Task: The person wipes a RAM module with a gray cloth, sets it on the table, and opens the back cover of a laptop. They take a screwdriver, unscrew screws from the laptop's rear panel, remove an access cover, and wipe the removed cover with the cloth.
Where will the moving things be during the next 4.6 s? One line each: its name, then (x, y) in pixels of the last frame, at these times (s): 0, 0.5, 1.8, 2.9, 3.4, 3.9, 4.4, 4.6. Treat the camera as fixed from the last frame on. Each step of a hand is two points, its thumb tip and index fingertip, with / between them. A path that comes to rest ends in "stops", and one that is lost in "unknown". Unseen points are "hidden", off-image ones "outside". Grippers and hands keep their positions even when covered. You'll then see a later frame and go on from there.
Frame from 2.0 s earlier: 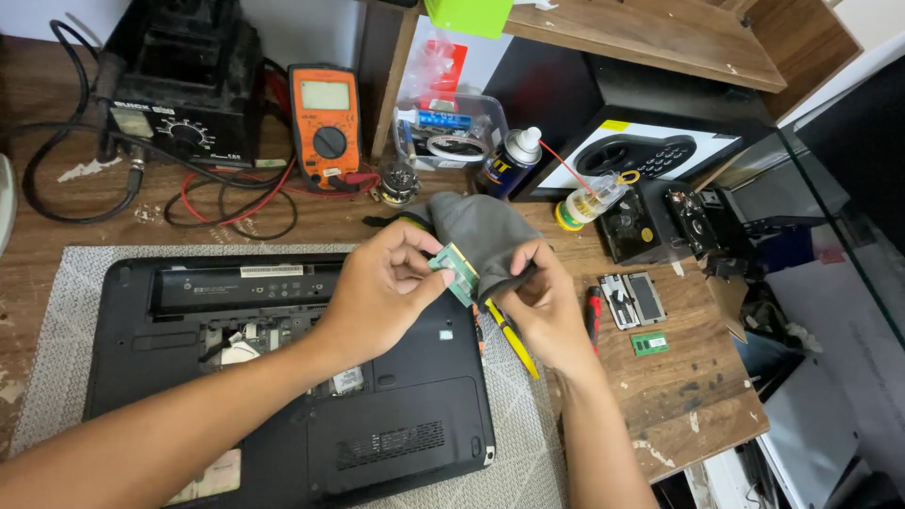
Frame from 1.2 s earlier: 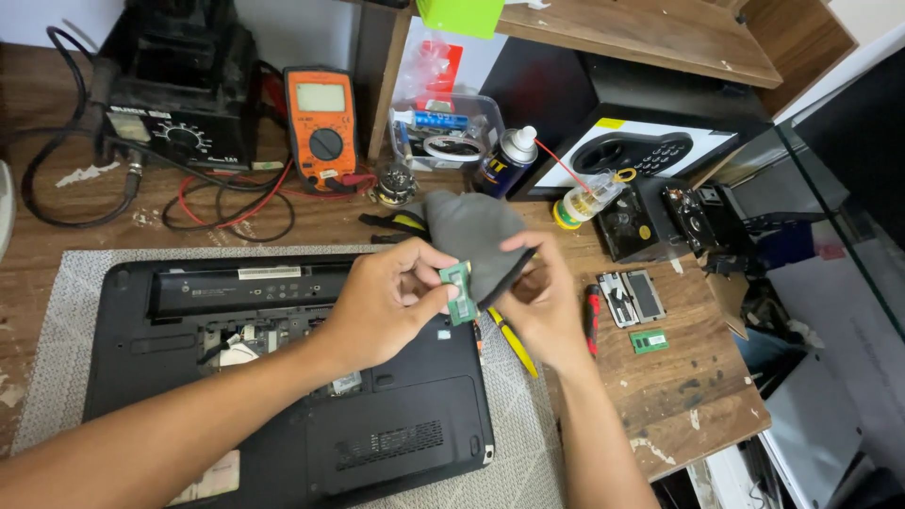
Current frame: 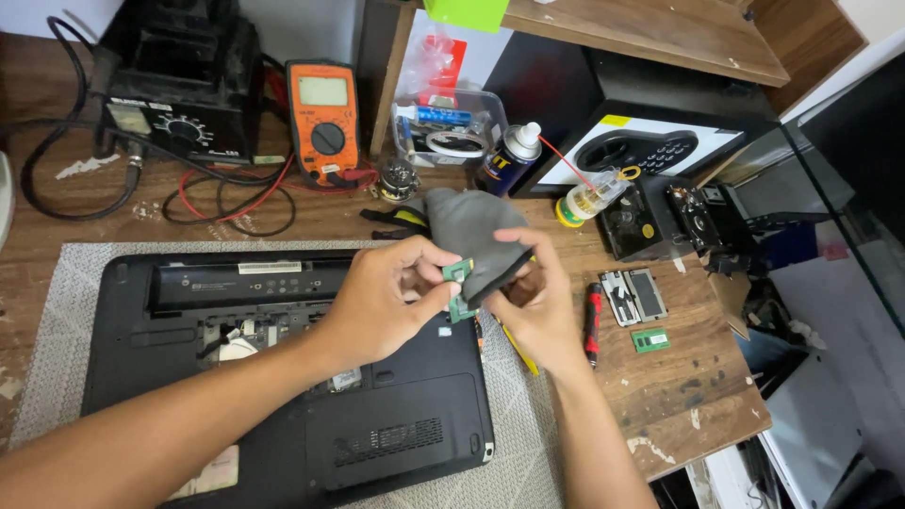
green RAM module: (460, 290) (460, 303) (451, 273) (437, 268) (469, 276) (466, 293) stops
gray cloth: (477, 240) (485, 236) (483, 237) (474, 258) (473, 253) (482, 254) (483, 264) (479, 262)
left hand: (450, 291)/(453, 270) (450, 302)/(464, 272) (444, 274)/(447, 246) (433, 264)/(438, 251) (461, 289)/(467, 275) (460, 292)/(476, 254) stops
right hand: (479, 293)/(501, 240) (491, 284)/(521, 227) (490, 280)/(491, 261) (493, 277)/(496, 264) (481, 278)/(486, 281) (481, 280)/(487, 279) (464, 291)/(475, 290) (477, 275)/(487, 278)

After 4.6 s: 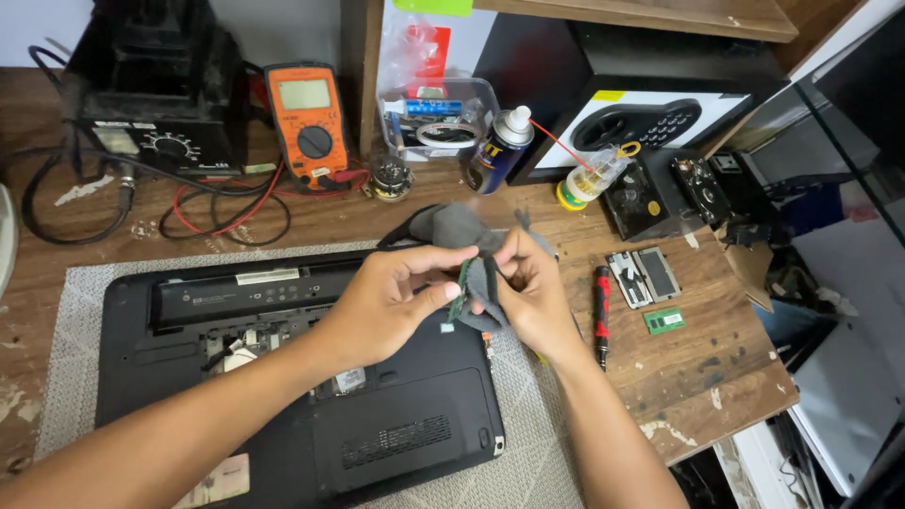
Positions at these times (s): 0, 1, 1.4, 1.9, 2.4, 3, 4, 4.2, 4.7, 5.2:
green RAM module: (461, 288) (455, 275) (457, 258) (460, 263) (452, 263) (443, 249) (443, 253) (440, 254) (445, 265) (440, 261)
left hand: (458, 286)/(472, 248) (458, 273)/(470, 230) (455, 265)/(463, 222) (458, 271)/(466, 229) (439, 260)/(460, 221) (441, 268)/(437, 203) (455, 285)/(443, 218) (451, 280)/(440, 221) (448, 293)/(458, 233) (444, 292)/(451, 223)
right hand: (474, 269)/(484, 271) (459, 284)/(471, 284) (457, 293)/(469, 293) (462, 293)/(475, 298) (476, 290)/(490, 293) (475, 288)/(491, 285) (475, 288)/(490, 286) (470, 294)/(485, 288) (473, 291)/(488, 285) (476, 290)/(488, 283)

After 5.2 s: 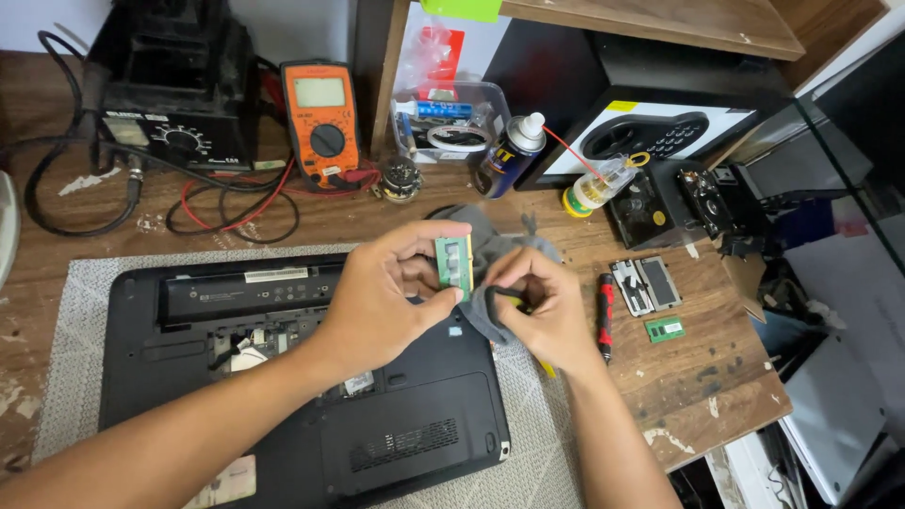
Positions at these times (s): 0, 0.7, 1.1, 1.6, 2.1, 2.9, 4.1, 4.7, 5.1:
green RAM module: (454, 266) (468, 287) (468, 291) (474, 300) (474, 303) (446, 252) (546, 323) (685, 364) (692, 355)
gray cloth: (489, 260) (485, 255) (488, 253) (490, 255) (487, 251) (527, 260) (519, 277) stops
left hand: (456, 297)/(466, 228) (463, 314)/(482, 248) (465, 319)/(486, 254) (468, 327)/(494, 267) (466, 332)/(496, 267) (437, 259)/(448, 194) (539, 339)/(554, 308) (663, 377)/(694, 352) (669, 380)/(692, 345)
right hand: (486, 295)/(499, 288) (491, 293)/(501, 285) (492, 293)/(505, 284) (515, 283)/(527, 278) (500, 283)/(514, 276) (609, 262)/(571, 252) (537, 338)/(557, 306) (678, 384)/(690, 349) (683, 370)/(691, 335)

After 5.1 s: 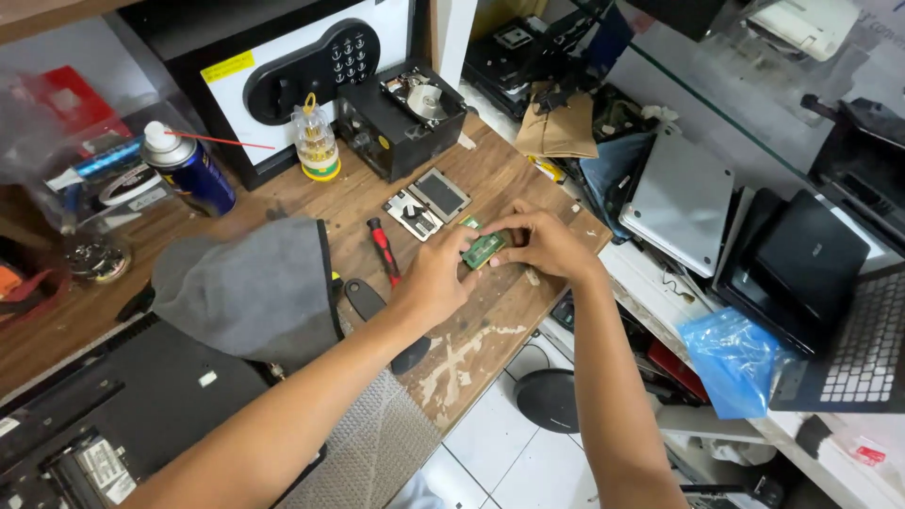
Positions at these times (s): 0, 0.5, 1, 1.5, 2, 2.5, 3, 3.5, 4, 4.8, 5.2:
gray cloth: (254, 288) (254, 288) (254, 288) (254, 288) (254, 288) (254, 288) (254, 288) (254, 288) (236, 308) (253, 251) (253, 251)
left hand: (477, 284)/(477, 243) (472, 278)/(469, 237) (463, 273)/(457, 229) (461, 269)/(457, 225) (463, 274)/(459, 225) (467, 270)/(463, 224) (468, 270)/(465, 226) (421, 322)/(420, 309) (169, 393)/(161, 393) outside outside
right hand: (488, 266)/(482, 231) (487, 267)/(484, 226) (485, 260)/(483, 223) (485, 253)/(483, 221) (487, 250)/(481, 220) (487, 248)/(483, 216) (487, 250)/(483, 219) (489, 232)/(492, 235) (262, 315)/(236, 271) (119, 334)/(107, 325) (121, 360)/(116, 354)

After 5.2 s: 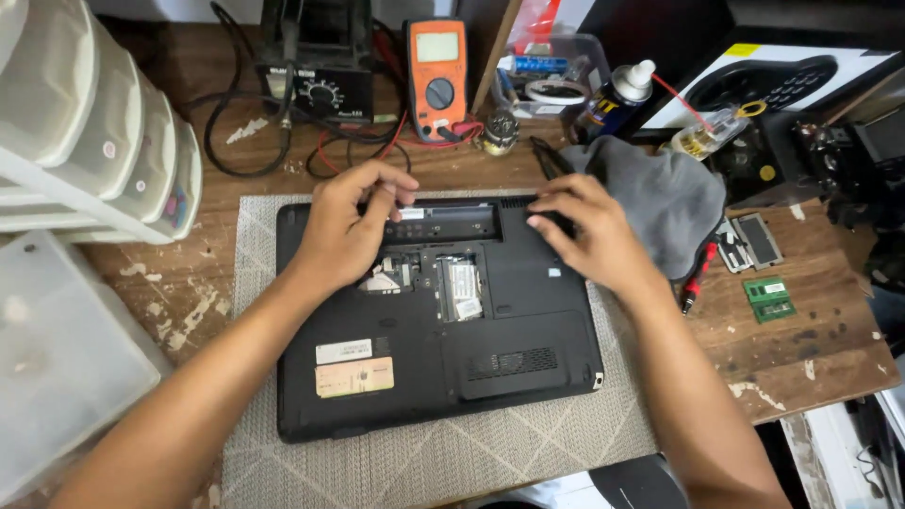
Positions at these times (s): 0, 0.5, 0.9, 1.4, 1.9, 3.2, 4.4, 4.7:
left hand: (389, 184)/(414, 187) (413, 205)/(433, 206) (446, 268)/(449, 246) (442, 260)/(449, 249) (442, 256)/(447, 261) (428, 221)/(442, 209) (432, 253)/(445, 244) (432, 253)/(441, 245)
right hand: (530, 217)/(530, 211) (581, 221)/(577, 199) (587, 232)/(579, 210) (575, 242)/(571, 222) (575, 244)/(565, 217) (564, 233)/(553, 219) (569, 222)/(555, 202) (564, 207)/(550, 179)

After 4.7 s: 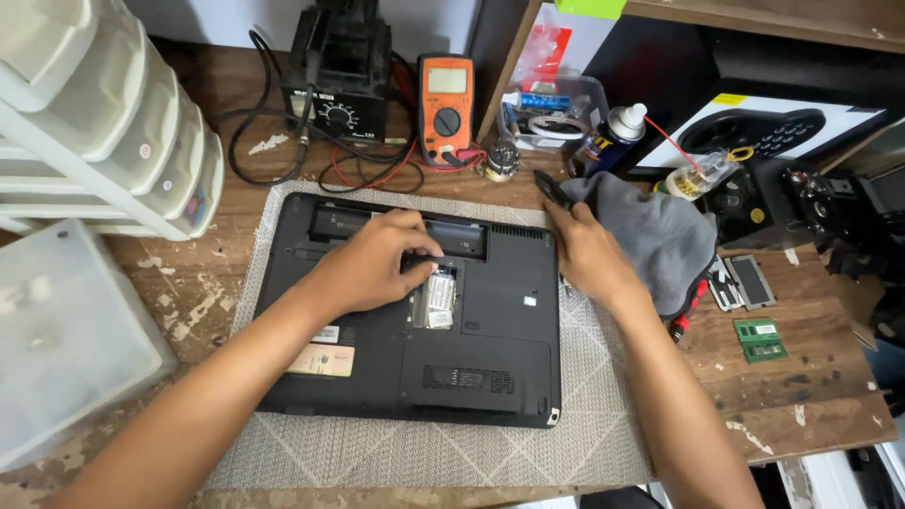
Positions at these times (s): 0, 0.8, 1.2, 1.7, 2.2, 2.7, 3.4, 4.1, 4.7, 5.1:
small flat black tool: (550, 189) (550, 189) (556, 169) (542, 176) (537, 179) (523, 186) (511, 185) (505, 181) stops
right hand: (557, 235)/(546, 207) (543, 195)/(545, 188) (557, 193)/(569, 167) (548, 192)/(552, 178) (546, 189)/(545, 184) (535, 191)/(532, 187) (532, 186)/(522, 180) (568, 215)/(561, 189) (565, 201)/(559, 194) (542, 186)/(533, 176)

